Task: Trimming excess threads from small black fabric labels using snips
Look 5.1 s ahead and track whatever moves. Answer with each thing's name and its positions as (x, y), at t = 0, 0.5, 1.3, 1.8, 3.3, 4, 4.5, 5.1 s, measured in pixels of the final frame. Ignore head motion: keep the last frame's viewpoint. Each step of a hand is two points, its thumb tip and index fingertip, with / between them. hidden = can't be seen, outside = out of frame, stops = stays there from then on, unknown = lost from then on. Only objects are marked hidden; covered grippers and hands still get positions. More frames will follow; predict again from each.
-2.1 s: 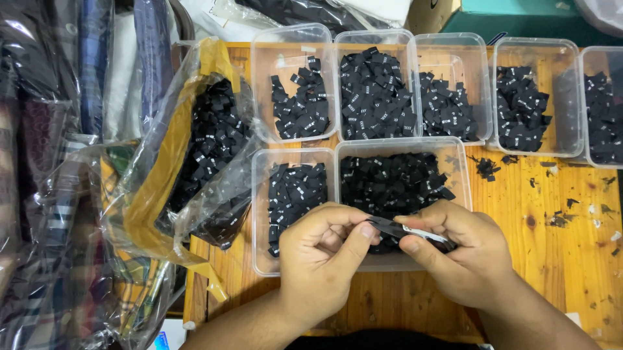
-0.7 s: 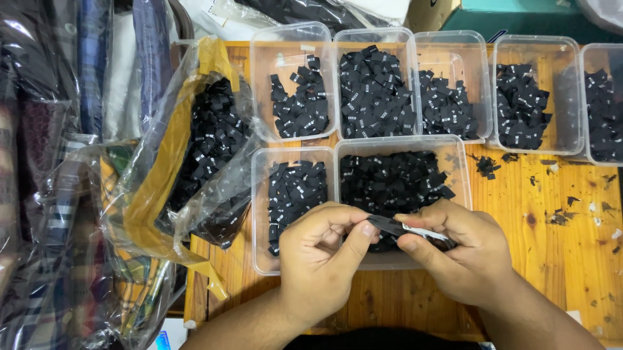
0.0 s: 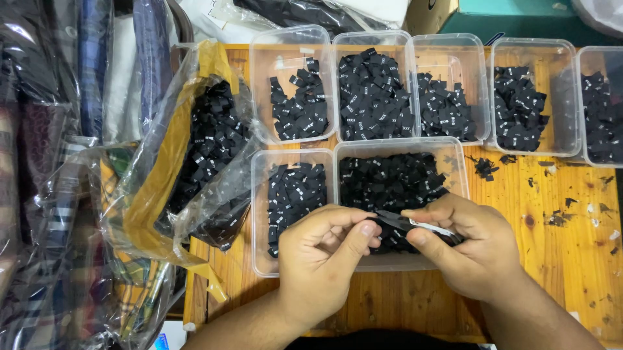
black thread snips: (417, 226) (431, 217) (517, 168) outside (453, 203) (462, 278) (424, 227) (392, 224)
small black fabric label: (374, 220) (388, 227) (466, 181) hidden hidden hidden hidden hidden
left hand: (369, 228)/(375, 221) (380, 233)/(382, 200) (374, 227)/(374, 214) (393, 233)/(399, 229) (346, 214)/(350, 204) (378, 232)/(394, 215) (349, 212)/(362, 203) (325, 209)/(337, 202)
right hand: (413, 233)/(412, 219) (406, 225)/(399, 216) (492, 176)/(489, 179) outside (464, 211)/(432, 155) (419, 241)/(409, 238) (430, 213)/(402, 199) (401, 227)/(382, 204)

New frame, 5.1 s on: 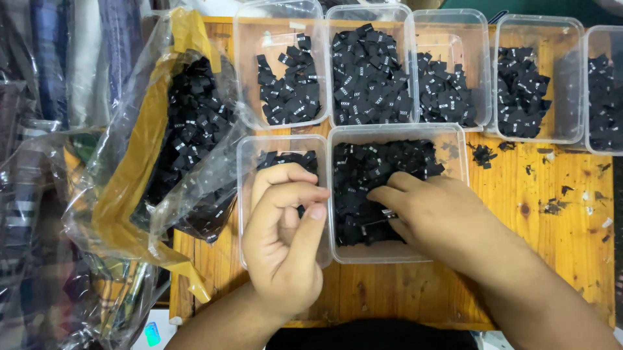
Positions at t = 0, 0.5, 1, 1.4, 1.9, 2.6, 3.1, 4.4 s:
black thread snips: (384, 216) (425, 189) (409, 205) (407, 195) (386, 205) (405, 198) (421, 191) (406, 203)
left hand: (312, 205)/(325, 198) (315, 204)/(325, 197) (321, 206)/(330, 199) (324, 210)/(331, 202) (332, 211)/(338, 203) (340, 212)/(346, 204) (349, 214)/(356, 203) (342, 211)/(350, 201)
right hand: (393, 219)/(374, 195) (427, 198)/(409, 177) (421, 210)/(388, 158) (410, 207)/(393, 143) (396, 215)/(377, 181) (414, 223)/(403, 201) (405, 202)/(391, 183) (390, 209)/(385, 205)

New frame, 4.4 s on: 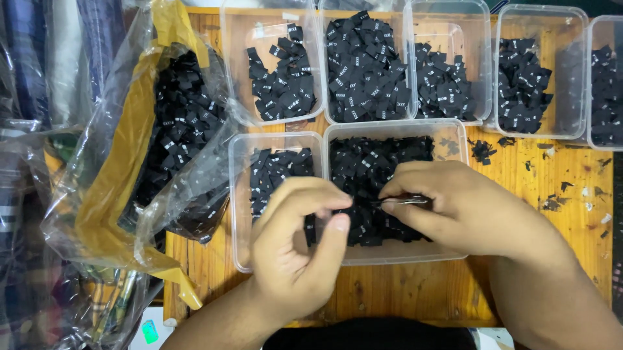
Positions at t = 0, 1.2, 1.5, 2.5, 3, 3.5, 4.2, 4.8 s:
black thread snips: (404, 201) (413, 214) (429, 201) (423, 202) (421, 216) (426, 194) stops
left hand: (337, 213)/(345, 202) (370, 213)/(362, 195) (355, 217)/(360, 198) (358, 215)/(353, 203) (379, 228)/(392, 221) (366, 219)/(367, 206) (369, 221)/(372, 211) (376, 228)/(371, 206)
right hand: (387, 208)/(382, 204) (377, 230)/(381, 231) (386, 224)/(396, 232) (380, 229)/(381, 220) (385, 235)/(391, 235) (386, 211)/(385, 208) (389, 210)/(394, 215) (386, 211)/(385, 215)

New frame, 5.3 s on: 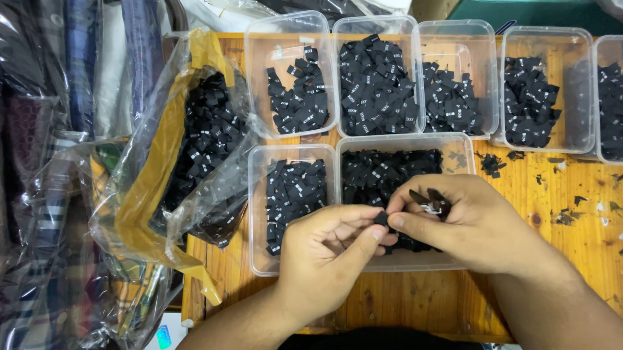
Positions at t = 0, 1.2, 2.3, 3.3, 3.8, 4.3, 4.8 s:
black thread snips: (431, 203) (397, 222) (386, 226) (388, 215) (388, 222) stops
small black fabric label: (383, 219) (359, 209) (361, 222) (369, 214) (366, 220) (364, 222) (364, 225)
left hand: (381, 231)/(383, 214) (356, 215)/(358, 215) (361, 221)/(361, 224) (365, 222)/(368, 217) (366, 223)/(366, 223) stops
right hand: (393, 218)/(396, 223) (393, 236)/(384, 226) (382, 239)/(379, 236) (390, 224)/(385, 233) (387, 237)/(386, 236) (386, 239)/(390, 242) (386, 240)/(395, 246)

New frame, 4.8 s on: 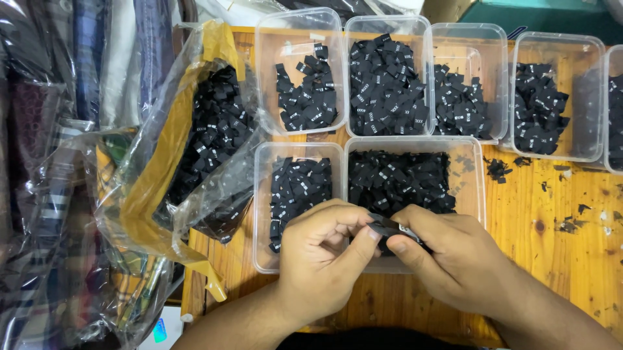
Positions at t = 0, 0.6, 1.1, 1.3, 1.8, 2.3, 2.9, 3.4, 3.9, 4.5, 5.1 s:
black thread snips: (397, 227) (399, 230) (399, 229) (399, 231) (403, 231) (411, 208) (403, 227) (403, 228) (404, 227) (410, 224) (404, 227)
left hand: (376, 226)/(378, 229) (377, 227)/(376, 237) (377, 227)/(374, 234) (376, 228)/(374, 235) (384, 234)/(383, 239) (373, 223)/(375, 211) (375, 226)/(377, 224) (376, 230)/(378, 227) (375, 229)/(376, 228) (376, 229)/(380, 232) (377, 228)/(377, 228)
right hand: (395, 242)/(403, 248) (396, 244)/(397, 245) (395, 244)/(404, 247) (396, 244)/(400, 244) (402, 248)/(407, 231) (415, 222)/(403, 225) (400, 247)/(402, 228) (399, 246)/(401, 231) (400, 246)/(402, 230) (406, 238)/(407, 228) (400, 243)/(402, 231)

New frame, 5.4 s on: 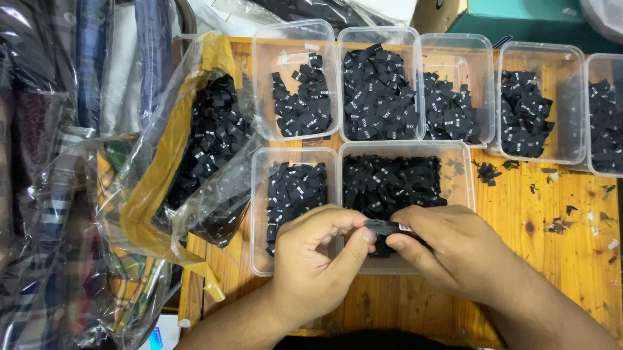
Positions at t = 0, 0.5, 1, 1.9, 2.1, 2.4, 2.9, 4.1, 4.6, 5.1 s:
black thread snips: (395, 227) (408, 218) (421, 215) (424, 202) (421, 207) (415, 216) (420, 223) (426, 219) (430, 223) (423, 221)
small black fabric label: (369, 226) (372, 220) (385, 230) (394, 232) (392, 229) (387, 238) (385, 235) stops
left hand: (368, 228)/(367, 228) (366, 225)/(372, 218) (379, 237)/(377, 199) (382, 237)/(384, 216) (384, 232)/(386, 225) (389, 241)/(378, 228) (382, 239)/(370, 222) (376, 235)/(374, 235) (383, 241)/(377, 232) (381, 238)/(378, 238)
right hand: (392, 243)/(394, 233) (406, 231)/(399, 225) (392, 227)/(398, 230) (403, 221)/(408, 233) (399, 225)/(403, 234) (394, 235)/(398, 242) (393, 235)/(392, 232) (397, 232)/(393, 225) (393, 235)/(393, 231) (390, 233)/(392, 233)

